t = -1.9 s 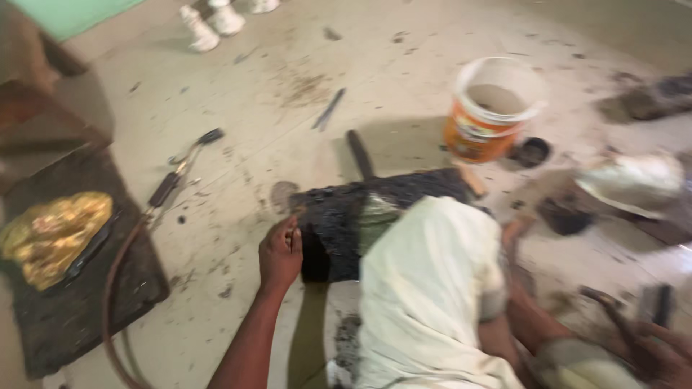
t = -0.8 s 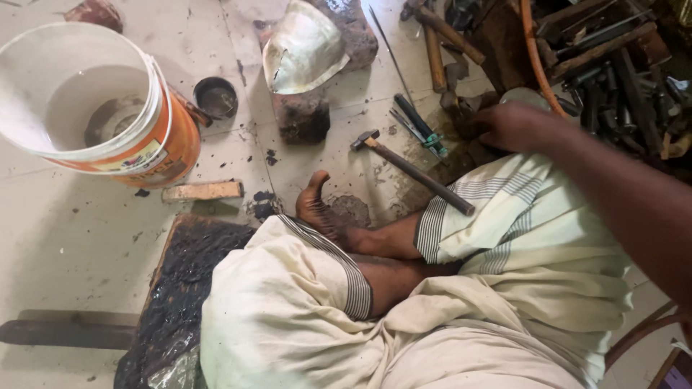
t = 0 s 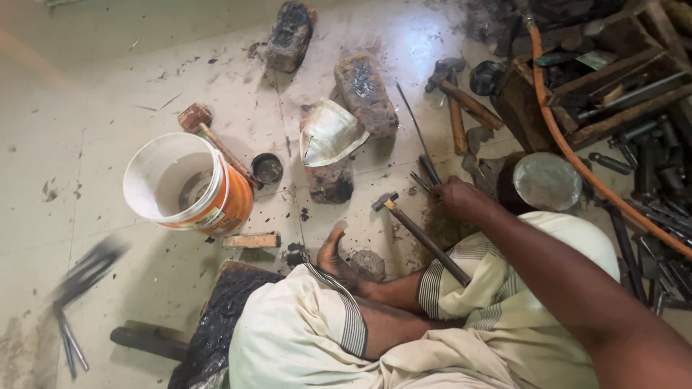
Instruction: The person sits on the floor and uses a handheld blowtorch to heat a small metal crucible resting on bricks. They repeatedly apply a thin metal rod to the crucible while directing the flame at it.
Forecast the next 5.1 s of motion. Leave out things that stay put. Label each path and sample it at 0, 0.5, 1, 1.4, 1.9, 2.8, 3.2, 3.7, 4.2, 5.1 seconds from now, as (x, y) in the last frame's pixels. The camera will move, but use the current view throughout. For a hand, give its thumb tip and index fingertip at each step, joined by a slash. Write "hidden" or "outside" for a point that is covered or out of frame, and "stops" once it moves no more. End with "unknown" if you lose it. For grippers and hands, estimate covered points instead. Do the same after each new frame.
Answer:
brass gas blowtorch with dark handle: (73, 287) (340, 226) (337, 229) (339, 222) (341, 225) (348, 222) (332, 228) (313, 235) (295, 242) (286, 237)
black and green gas lighter: (436, 179) (409, 182) (394, 173) (391, 174) (393, 172) (397, 178) (404, 188) (411, 199) (419, 211) (404, 219)
left hand: (200, 335)/(178, 320) (341, 263)/(316, 237) (343, 253)/(317, 229) (346, 200)/(331, 203) (337, 190)/(331, 212) (338, 204)/(345, 206) unknown
right hand: (440, 209)/(436, 194) (420, 184)/(408, 184) (412, 155)/(399, 164) (416, 156)/(400, 165) (413, 157)/(399, 165) (405, 178)/(400, 179) (458, 241)/(460, 222) (497, 254)/(495, 239) (432, 234)/(423, 221) (435, 187)/(441, 180)

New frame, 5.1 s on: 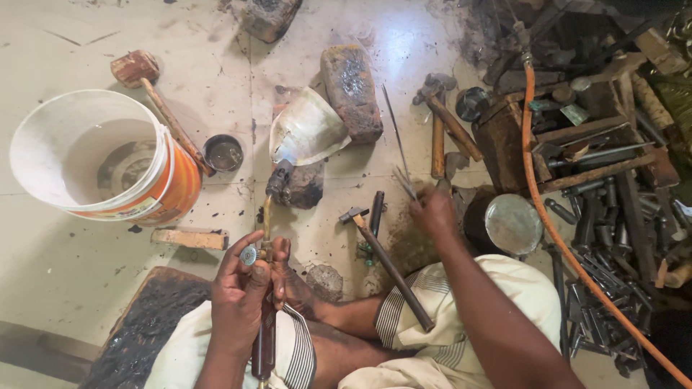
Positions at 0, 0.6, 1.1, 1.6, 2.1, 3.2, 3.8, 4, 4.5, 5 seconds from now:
brass gas blowtorch with dark handle: (266, 257) (259, 254) (259, 251) (251, 247) (204, 256) (258, 254) stops
metal tweezers: (409, 188) (400, 122) (402, 124) (385, 176) (205, 175) (379, 183) (401, 132) (403, 130) stops
small dark metal cup: (223, 153) (223, 153) (223, 153) (223, 153) (215, 156) (371, 180) stops
left hand: (266, 263)/(264, 233) (237, 266)/(248, 238) (236, 258)/(247, 234) (225, 265)/(244, 233) (152, 285)/(193, 233) (224, 269)/(246, 232) (233, 266)/(251, 231) stops
right hand: (415, 201)/(420, 194) (413, 131)/(408, 128) (417, 129)/(411, 126) (378, 176)/(381, 174) (217, 192)/(218, 184) (391, 191)/(389, 178) (412, 141)/(409, 140) (415, 140)/(406, 142) (414, 134)/(407, 136) (419, 135)/(414, 134)

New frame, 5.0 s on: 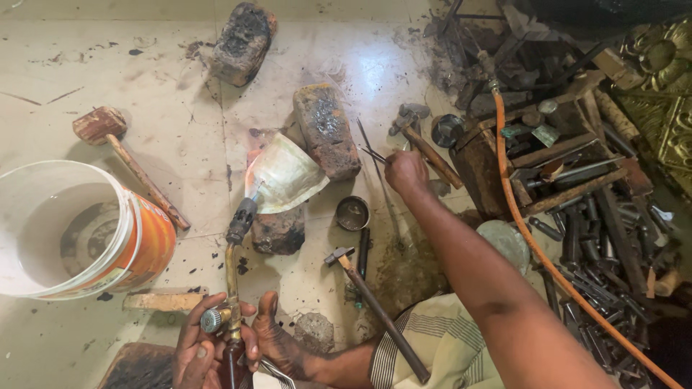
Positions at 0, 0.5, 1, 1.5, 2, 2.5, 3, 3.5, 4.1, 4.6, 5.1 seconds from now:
brass gas blowtorch with dark handle: (234, 318) (232, 316) (229, 317) (222, 327) (228, 319) (225, 314) (224, 314) (226, 314) (215, 317) (226, 311) (226, 309)
metal tweezers: (377, 157) (374, 154) (391, 148) (363, 135) (365, 137) (374, 159) (374, 155) (386, 169) (354, 201) (362, 208) (355, 212)
left hand: (203, 337)/(220, 294) (202, 338)/(220, 294) (195, 342)/(214, 295) (205, 322)/(229, 310) (193, 344)/(211, 302) (190, 339)/(210, 296) (187, 341)/(207, 298) (196, 337)/(212, 294) (191, 337)/(209, 292) (201, 331)/(216, 291) (201, 327)/(214, 289)
right hand: (392, 164)/(387, 163) (391, 158)/(387, 163) (389, 160)/(395, 155) (364, 146)/(369, 146) (363, 151)/(372, 149) (380, 173)/(381, 165) (372, 171)/(373, 164) (378, 172)/(380, 170) (364, 212)/(362, 200) (375, 212)/(364, 214) (376, 213)/(362, 213)

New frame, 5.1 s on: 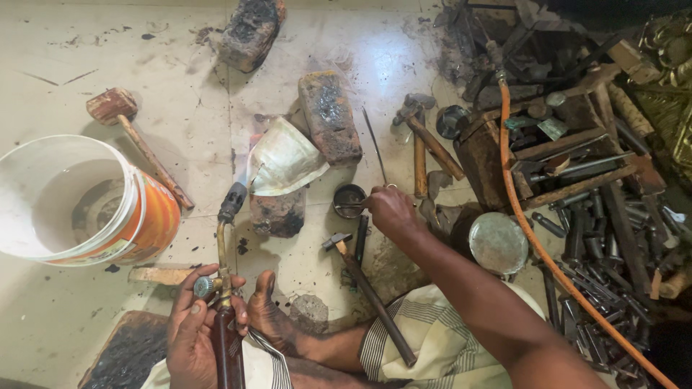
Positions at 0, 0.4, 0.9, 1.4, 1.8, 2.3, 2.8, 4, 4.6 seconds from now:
brass gas blowtorch with dark handle: (225, 286) (227, 284) (225, 286) (219, 284) (212, 291) (199, 293) (194, 296) stops
metal tweezers: (357, 204) (357, 206) (358, 205) (348, 201) (347, 201) (272, 185) (255, 180) (244, 179) (241, 179)
left hand: (199, 300)/(214, 266) (201, 301)/(215, 266) (201, 300)/(214, 266) (197, 302)/(211, 266) (192, 306)/(206, 270) stops
right hand: (378, 206)/(364, 206) (374, 206)/(363, 209) (371, 210)/(363, 205) (355, 203)/(357, 203) (357, 209)/(355, 203) (296, 202)/(285, 191) (275, 199)/(279, 189) (264, 189)/(269, 187) (262, 190)/(265, 186)

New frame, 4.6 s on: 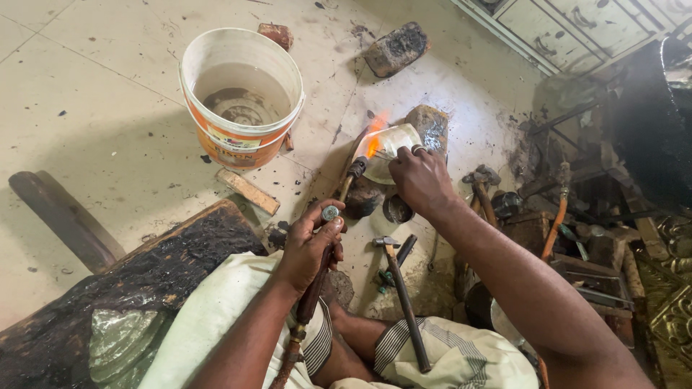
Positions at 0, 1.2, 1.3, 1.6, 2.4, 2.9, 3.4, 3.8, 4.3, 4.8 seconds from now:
brass gas blowtorch with dark handle: (333, 219) (335, 220) (337, 221) (340, 220) (344, 227) (344, 230) (346, 230) (345, 228) (354, 227) (367, 229)
metal tweezers: (386, 156) (413, 148) (436, 179) (463, 259) (442, 278) (423, 276) (419, 274) (429, 282) (422, 279) (464, 216)
left hand: (340, 221)/(343, 206) (340, 221)/(342, 208) (341, 220)/(343, 210) (343, 219)/(344, 217) (348, 224)/(345, 209) (348, 227)/(346, 222) (348, 228)/(346, 216) (350, 228)/(344, 209) (353, 227)/(351, 220) (364, 229)/(360, 217)
right hand: (397, 172)/(400, 171) (423, 175)/(423, 162) (446, 197)/(448, 190) (468, 271)/(473, 267) (448, 291)/(452, 281) (431, 292)/(434, 282) (435, 288)/(436, 281) (445, 260)/(448, 252) (439, 289)/(442, 287) (470, 235)/(473, 231)

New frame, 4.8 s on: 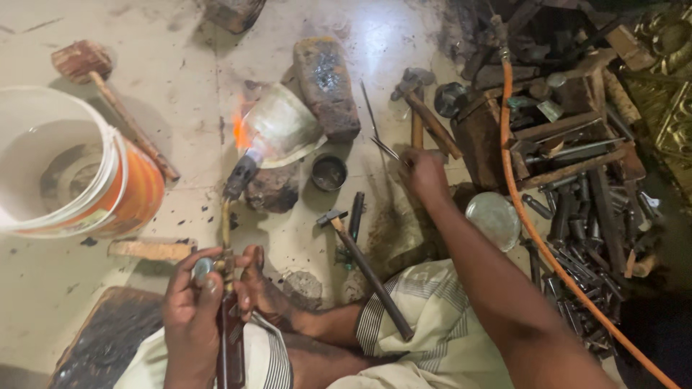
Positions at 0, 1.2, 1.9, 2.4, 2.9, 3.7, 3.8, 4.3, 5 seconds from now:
brass gas blowtorch with dark handle: (227, 266) (229, 259) (221, 263) (209, 266) (207, 266) (197, 270) (198, 270) (200, 270) (196, 275)
metal tweezers: (387, 150) (382, 148) (380, 149) (334, 177) (325, 173) (321, 176) (322, 178) (334, 182) (261, 158)
left hand: (214, 275)/(219, 253) (202, 270)/(218, 248) (196, 273)/(213, 250) (187, 273)/(206, 250) (183, 274)/(201, 252) (182, 277)/(196, 257) stops
right hand: (401, 168)/(404, 160) (397, 157)/(395, 154) (395, 159)/(394, 151) (348, 185)/(347, 182) (339, 176)/(335, 177) (339, 183)/(332, 176) (338, 182)/(332, 176) (347, 184)/(344, 181) (287, 179)/(279, 166)

